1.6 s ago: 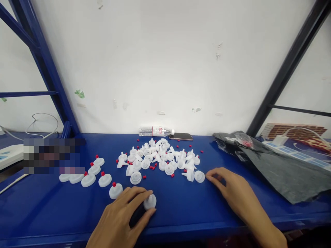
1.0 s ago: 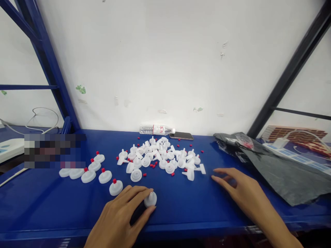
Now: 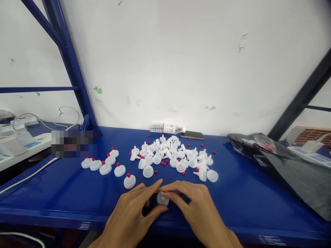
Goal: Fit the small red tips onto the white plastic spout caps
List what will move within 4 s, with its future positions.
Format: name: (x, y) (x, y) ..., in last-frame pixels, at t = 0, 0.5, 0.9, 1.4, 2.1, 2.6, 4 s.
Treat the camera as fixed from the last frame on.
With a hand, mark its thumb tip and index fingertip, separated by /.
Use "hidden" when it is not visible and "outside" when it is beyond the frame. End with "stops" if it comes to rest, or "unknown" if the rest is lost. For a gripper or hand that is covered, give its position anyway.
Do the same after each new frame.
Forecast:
white spout cap: (163, 198) (163, 197) (142, 183) (124, 175) (128, 172) stops
white spout cap: (202, 175) (202, 175) (202, 175) (200, 178) (164, 200) (158, 196) (164, 199)
small red tip: hidden (164, 192) (141, 180) (121, 169) (126, 166) stops
small red tip: (184, 174) (184, 174) (184, 174) (184, 174) (184, 174) (185, 172) (165, 192)
left hand: (165, 203)/(162, 179) (159, 202)/(167, 184) (144, 183)/(145, 177) (122, 170)/(122, 164) (164, 209)/(172, 194) (159, 198)/(162, 176) (154, 202)/(164, 185)
right hand: (165, 192)/(158, 194) (165, 195)/(160, 178) (178, 185)/(172, 176) (195, 177)/(191, 172) (171, 197)/(168, 183) (189, 175)/(184, 172) (166, 195)/(164, 184)

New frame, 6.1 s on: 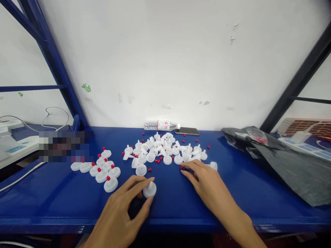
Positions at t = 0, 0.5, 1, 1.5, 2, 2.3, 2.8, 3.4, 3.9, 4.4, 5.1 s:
white spout cap: (149, 189) (152, 192) (154, 195) (155, 197) (133, 185) (112, 168) (108, 166) stops
white spout cap: (141, 170) (141, 170) (141, 170) (141, 170) (141, 170) (141, 170) (141, 170) (139, 176) (147, 185) (148, 186) (153, 194)
small red tip: (182, 167) (171, 176) (155, 188) (155, 191) (133, 177) (122, 170) (106, 160) stops
left hand: (151, 195)/(155, 180) (150, 199)/(156, 182) (150, 198)/(153, 175) (148, 199)/(153, 189) (135, 189)/(136, 173) (112, 170)/(112, 163) (109, 166)/(106, 153) (140, 179)/(142, 171) (146, 189)/(148, 177) (148, 193)/(154, 179) (151, 199)/(151, 167)
right hand: (186, 169)/(181, 167) (174, 177)/(168, 181) (156, 191)/(147, 185) (158, 195)/(152, 176) (160, 193)/(154, 175) (161, 190)/(153, 179) (189, 166)/(184, 162) (193, 168)/(188, 165) (193, 168)/(190, 168) (194, 168)/(191, 169) (155, 190)/(146, 191)

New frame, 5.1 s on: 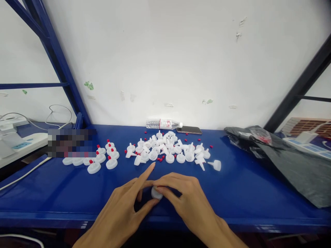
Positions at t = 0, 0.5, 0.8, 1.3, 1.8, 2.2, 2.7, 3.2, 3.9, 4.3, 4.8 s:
white spout cap: (157, 192) (156, 191) (121, 179) (111, 176) (102, 178) stops
white spout cap: (217, 165) (217, 165) (217, 165) (218, 165) (161, 193) (142, 180) (144, 181) (146, 182) (145, 184) (118, 172) (117, 171)
white spout cap: (138, 161) (138, 161) (138, 161) (138, 161) (138, 161) (138, 161) (138, 161) (138, 161) (138, 161) (138, 161) (145, 162)
small red tip: hidden (156, 187) (136, 180) (109, 171) (99, 171) stops
small red tip: (152, 168) (152, 168) (152, 168) (152, 168) (152, 168) (152, 168) (155, 170) hidden hidden hidden (116, 165)
left hand: (154, 196)/(155, 165) (151, 194)/(157, 188) (122, 173)/(120, 175) (111, 170)/(106, 163) (165, 204)/(162, 185) (145, 186)/(141, 174) (144, 183)/(147, 172) (143, 184)/(143, 164) (145, 185)/(149, 175) (117, 168)/(119, 167) (122, 166)/(117, 152)
right hand: (158, 187)/(150, 188) (160, 197)/(156, 168) (186, 169)/(181, 159) (214, 166)/(214, 158) (154, 205)/(152, 174) (156, 169)/(154, 167) (157, 171)/(156, 173) (146, 174)/(147, 176) (146, 179)/(146, 182) (144, 170)/(142, 156) (144, 170)/(140, 160)

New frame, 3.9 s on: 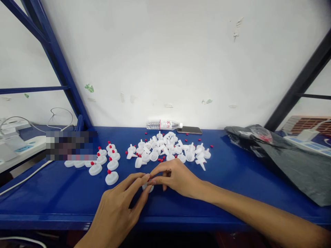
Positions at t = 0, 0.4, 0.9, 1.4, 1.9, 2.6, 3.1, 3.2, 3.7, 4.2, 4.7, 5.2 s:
white spout cap: (146, 185) (120, 173) stops
white spout cap: (139, 163) (139, 163) (145, 163) (141, 176) (144, 180) (144, 180) (143, 181) (143, 181) (145, 179) (129, 174) stops
white spout cap: hidden hidden hidden hidden hidden hidden hidden hidden hidden (170, 159) (159, 166) (142, 180)
small red tip: hidden hidden hidden hidden (161, 159) hidden hidden hidden hidden hidden hidden (126, 168)
left hand: (146, 186)/(150, 176) (118, 169)/(120, 169) (123, 167)/(117, 153) (139, 180)/(139, 170) (143, 185)/(145, 175) (144, 185)/(147, 173) (143, 182)/(143, 163) (143, 183)/(143, 163) (141, 184)/(148, 171) (127, 170)/(129, 166) (138, 176)/(133, 158) (146, 185)/(146, 168)
right hand: (147, 180)/(147, 182) (145, 171)/(142, 157) (145, 171)/(140, 161) (155, 168)/(139, 161) (163, 161)/(166, 159) (150, 169)/(148, 171) (146, 176)/(141, 178) (146, 176)/(140, 179) (145, 186)/(138, 163) (162, 151)/(166, 150) (153, 160)/(154, 157) (167, 155)/(167, 155)

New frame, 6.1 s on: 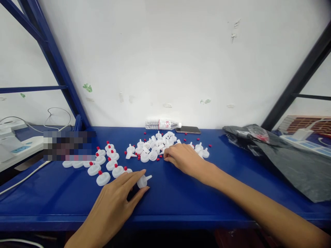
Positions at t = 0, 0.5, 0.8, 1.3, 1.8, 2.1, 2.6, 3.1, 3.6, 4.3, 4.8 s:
white spout cap: (142, 181) (142, 181) (143, 180) (140, 176) (144, 180) (148, 177) (140, 171) stops
white spout cap: (153, 156) (153, 156) (153, 156) (153, 156) (153, 156) (153, 156) (153, 156) (154, 156) (149, 158) (148, 177) (143, 188)
small red tip: hidden (153, 160) (146, 174) (148, 163) (146, 171) (149, 169) (145, 168) (141, 167) (137, 166) stops
left hand: (146, 186)/(145, 171) (147, 185)/(145, 170) (146, 187)/(146, 172) (142, 181)/(143, 169) (146, 185)/(145, 165) (142, 184)/(149, 168) (139, 178)/(142, 164) (140, 179)/(141, 162) (140, 180)/(138, 158) (140, 185)/(146, 177) (146, 189)/(144, 191)
right hand: (168, 159)/(168, 161) (151, 166)/(150, 163) (144, 181)/(145, 176) (146, 174)/(148, 166) (145, 177)/(145, 173) (148, 174)/(145, 173) (161, 150)/(155, 148) (153, 162)/(152, 155) (147, 161)/(146, 155) (159, 159)/(159, 158) (156, 159)/(156, 160)

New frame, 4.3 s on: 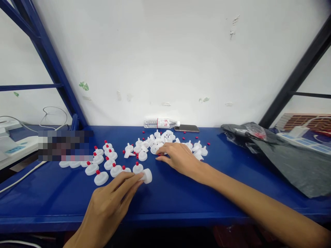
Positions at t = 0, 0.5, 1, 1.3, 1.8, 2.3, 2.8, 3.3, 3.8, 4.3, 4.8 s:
white spout cap: (147, 176) (142, 187) (147, 191) (145, 185) (145, 186) (155, 164) (145, 168) stops
small red tip: hidden hidden hidden hidden hidden hidden hidden (148, 164) (147, 163) (146, 162) (153, 177)
left hand: (138, 184)/(144, 176) (145, 188)/(142, 190) (150, 196)/(153, 184) (145, 190)/(153, 179) (148, 191)/(152, 183) (144, 185)/(146, 172) (143, 184)/(149, 174) (143, 184)/(149, 174) stops
right hand: (158, 158)/(158, 157) (155, 157)/(155, 159) (147, 166)/(146, 166) (145, 174)/(145, 177) (143, 181)/(142, 181) (151, 161)/(154, 161) (154, 149)/(148, 151) (152, 161)/(148, 159) (148, 160)/(147, 162) (145, 158)/(145, 162) (144, 158)/(144, 162)

